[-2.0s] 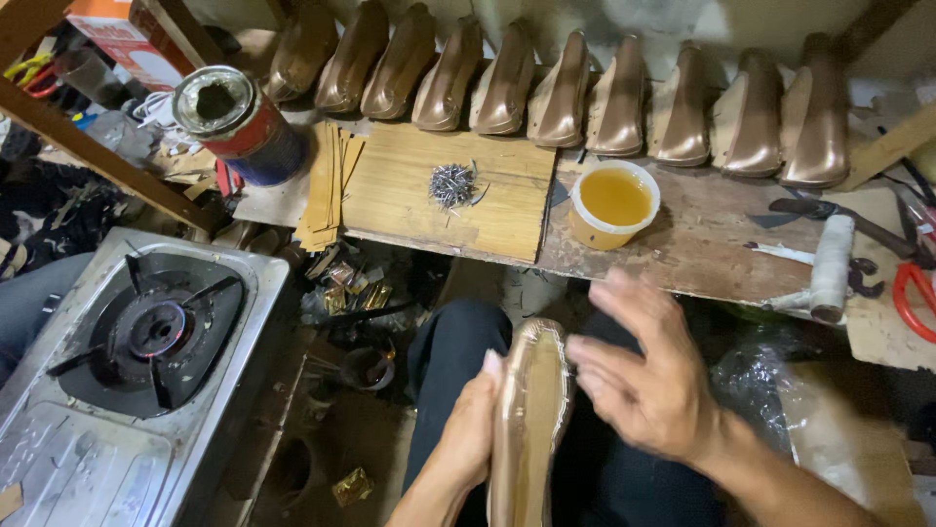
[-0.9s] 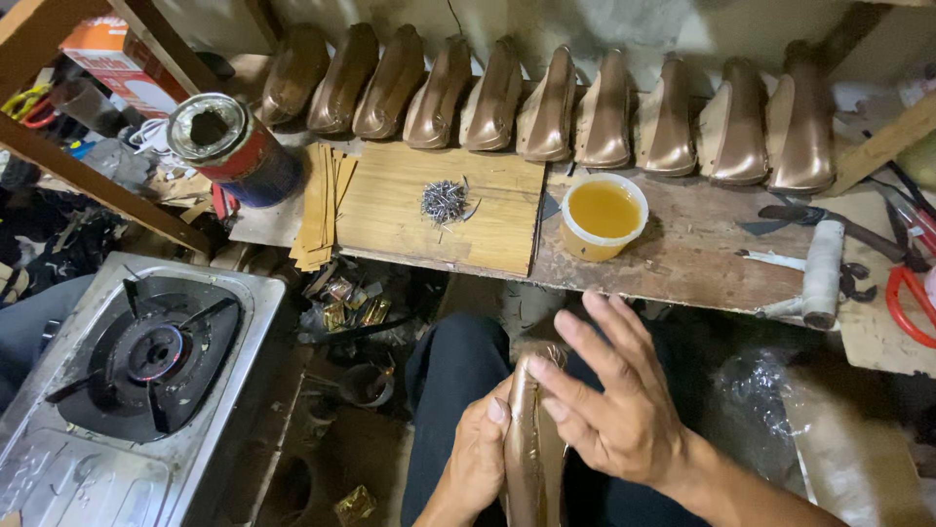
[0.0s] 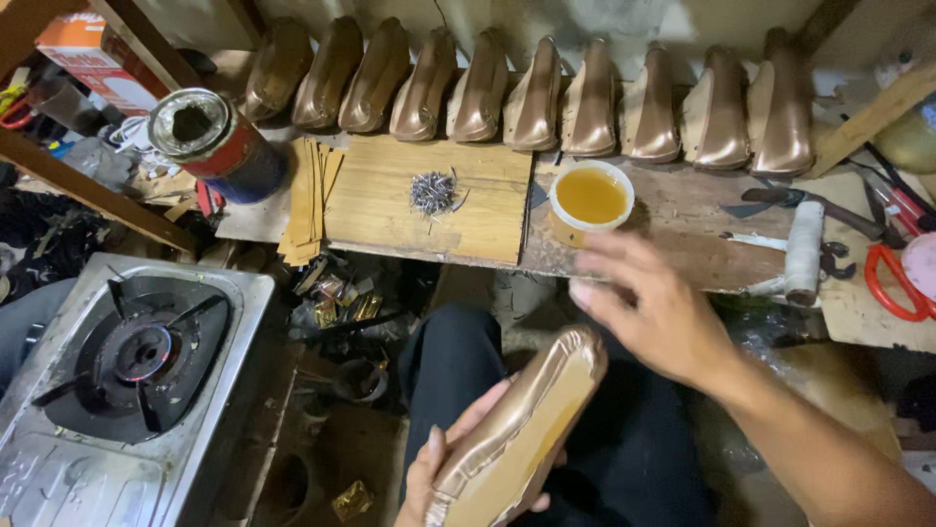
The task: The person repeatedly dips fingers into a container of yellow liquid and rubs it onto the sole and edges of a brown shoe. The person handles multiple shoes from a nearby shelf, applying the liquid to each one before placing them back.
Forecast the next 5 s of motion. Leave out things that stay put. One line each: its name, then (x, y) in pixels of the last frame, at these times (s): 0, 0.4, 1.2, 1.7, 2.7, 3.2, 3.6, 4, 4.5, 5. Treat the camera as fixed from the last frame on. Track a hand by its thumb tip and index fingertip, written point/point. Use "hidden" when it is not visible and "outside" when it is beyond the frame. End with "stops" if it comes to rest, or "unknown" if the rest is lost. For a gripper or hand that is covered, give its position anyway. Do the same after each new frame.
bronze shoe on a last: (518, 432) (508, 412) (539, 392) (527, 404) (534, 389) (534, 398) (535, 401) (536, 397) (532, 395) (517, 384)
left hand: (428, 424)/(508, 387) (460, 404)/(493, 354) (502, 379)/(519, 341) (489, 388)/(506, 351) (499, 375)/(514, 339) (497, 376)/(521, 350) (496, 374)/(527, 353) (493, 369)/(527, 360) (495, 370)/(514, 341) (486, 370)/(487, 335)
right hand: (589, 301)/(587, 270) (586, 231)/(601, 221) (547, 499)/(520, 463) (582, 272)/(590, 243) (543, 483)/(516, 446) (536, 485)/(510, 459) (535, 502)/(509, 473) (535, 503)/(508, 469) (543, 506)/(517, 471) (539, 485)/(516, 451)

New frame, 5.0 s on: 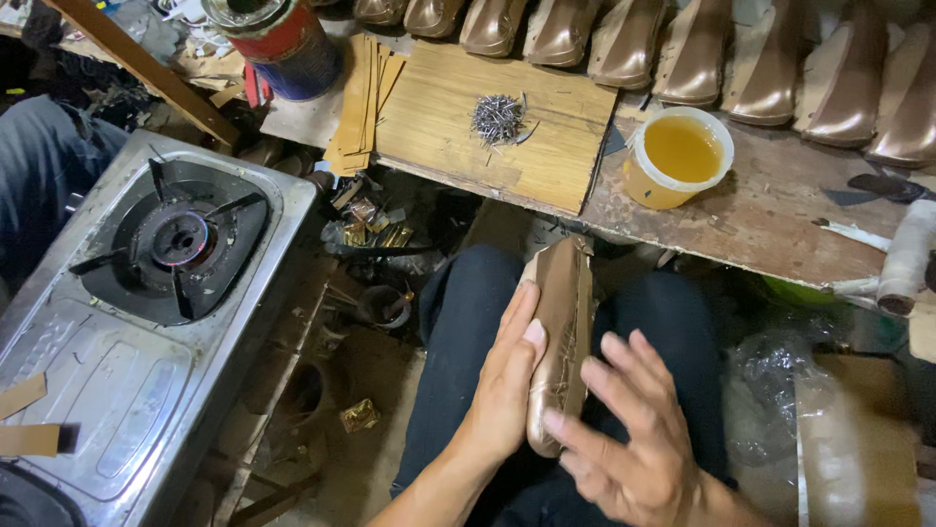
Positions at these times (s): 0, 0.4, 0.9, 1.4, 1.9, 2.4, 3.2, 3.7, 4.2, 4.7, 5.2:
bronze shoe on a last: (559, 347) (551, 346) (542, 342) (540, 369) (552, 358) (572, 364) (542, 338) (551, 359) (578, 388) (557, 384) (535, 380)
left hand: (531, 327)/(533, 290) (512, 320)/(537, 285) (491, 319)/(525, 291) (492, 372)/(517, 307) (508, 340)/(538, 304) (531, 351)/(553, 302) (510, 327)/(512, 280) (511, 369)/(521, 306) (524, 409)/(554, 348) (516, 396)/(536, 338) (477, 390)/(515, 332)
right hand: (573, 456)/(554, 417) (584, 398)/(570, 363) (574, 442)/(565, 395) (652, 203)/(682, 166) (601, 376)/(581, 314) (604, 401)/(587, 341) (546, 445)/(524, 413) (579, 413)/(558, 380) (628, 364)/(617, 331) (666, 332)/(670, 300) (665, 193)/(690, 161)

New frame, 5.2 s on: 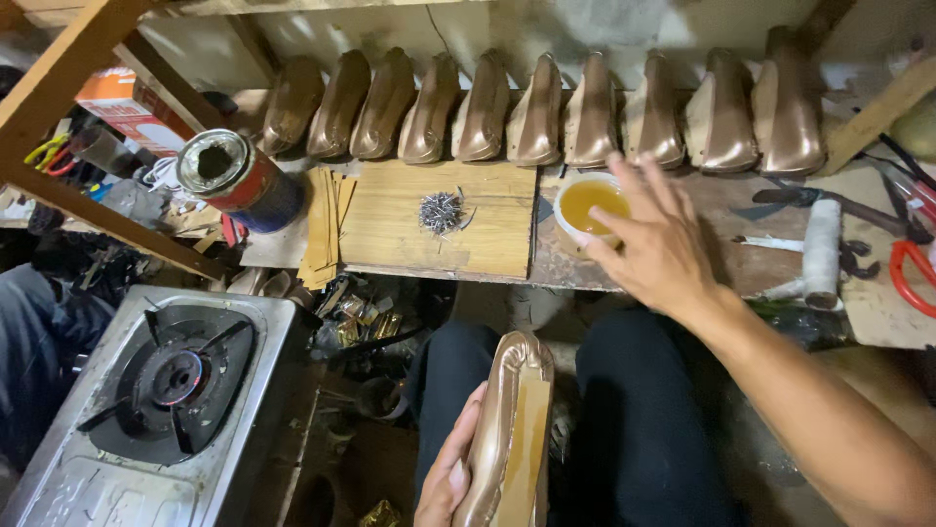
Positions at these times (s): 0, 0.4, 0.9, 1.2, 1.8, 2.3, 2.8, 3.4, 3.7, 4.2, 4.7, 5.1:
bronze shoe on a last: (507, 436) (521, 419) (535, 429) (524, 434) (520, 433) (502, 430) (475, 441) (480, 411) (463, 410) (530, 476) (519, 418) (532, 416)
left hand: (453, 457)/(485, 394) (476, 451)/(496, 392) (488, 452)/(510, 395) (469, 449)/(507, 399) (464, 445)/(498, 395) (455, 429)/(490, 388) (424, 443)/(466, 393) (433, 413)/(448, 361) (437, 445)/(423, 350) (461, 492)/(528, 442) (464, 420)/(509, 367) (488, 415)/(516, 371)
right hand: (582, 245)/(598, 214) (576, 369)/(557, 331) (591, 371)/(562, 352) (607, 372)/(575, 345) (574, 403)/(548, 357) (531, 474)/(506, 439) (568, 245)/(586, 202) (553, 409)/(533, 360) (551, 492)/(542, 393) (586, 396)/(552, 318) outside/(493, 500) outside/(508, 504)

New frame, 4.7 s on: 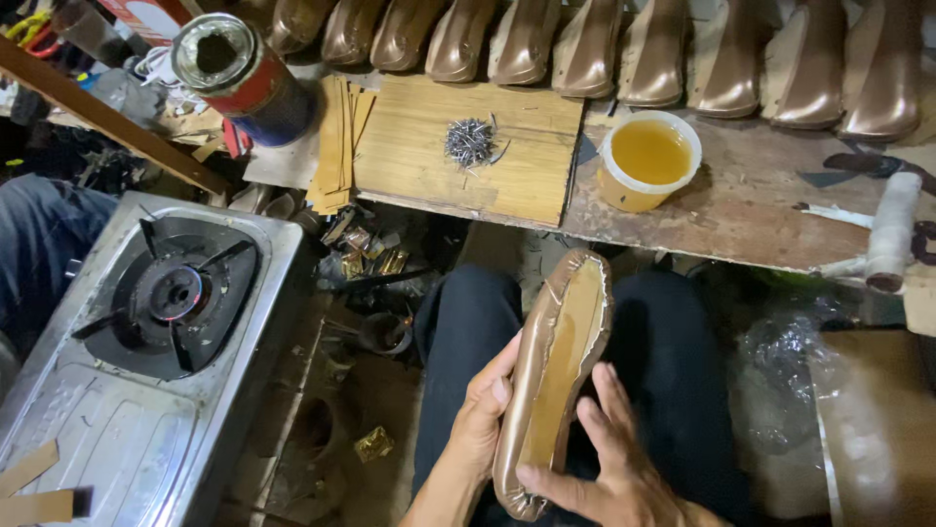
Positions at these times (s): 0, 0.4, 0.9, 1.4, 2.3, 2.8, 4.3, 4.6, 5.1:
bronze shoe on a last: (553, 384) (564, 381) (570, 378) (578, 381) (583, 414) (585, 426) (538, 385) (525, 382) (525, 390)
left hand: (498, 382)/(542, 327) (519, 377)/(547, 331) (536, 359)/(560, 326) (544, 353)/(576, 326) (544, 422)/(559, 363) (538, 423)/(567, 369) (474, 395)/(528, 347) (468, 379)/(518, 337) (458, 407)/(516, 354)
right hand: (554, 514)/(522, 465) (566, 506)/(538, 471) (579, 485)/(550, 449) (589, 509)/(567, 482) (596, 490)/(580, 454) (602, 486)/(584, 444) (613, 341)/(586, 302) (549, 455)/(534, 408) (633, 207)/(653, 174)

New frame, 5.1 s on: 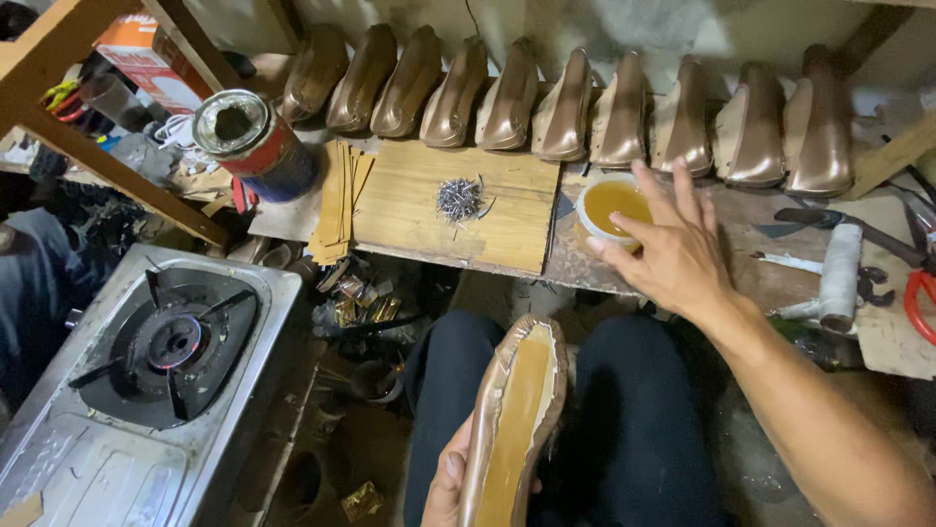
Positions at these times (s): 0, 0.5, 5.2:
bronze shoe on a last: (510, 425) (526, 388) outside
left hand: (448, 440)/(502, 391) (464, 408)/(516, 357) (439, 125)/(436, 132)
right hand: (602, 255)/(619, 226) (598, 329)/(558, 295) (531, 152)/(532, 132)

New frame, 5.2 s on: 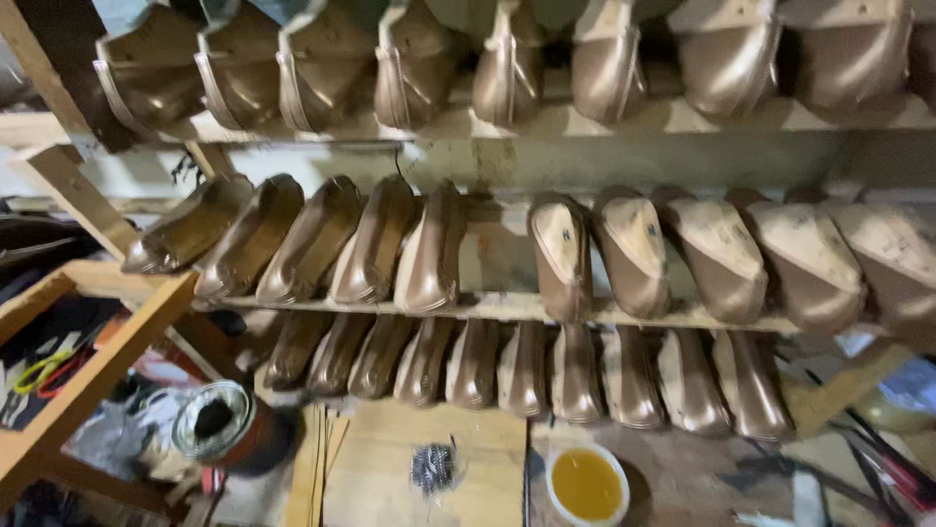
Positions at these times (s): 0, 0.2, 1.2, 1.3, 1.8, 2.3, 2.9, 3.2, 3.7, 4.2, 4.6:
bronze shoe on a last: (560, 256) (560, 256) (514, 273) (520, 362) outside outside outside outside outside outside outside
left hand: (428, 509)/(424, 499) outside (499, 335)/(495, 292) (481, 491)/(495, 389) outside outside outside outside outside outside outside
right hand: (539, 523)/(535, 488) outside outside outside outside outside outside outside outside outside (242, 517)/(205, 502)

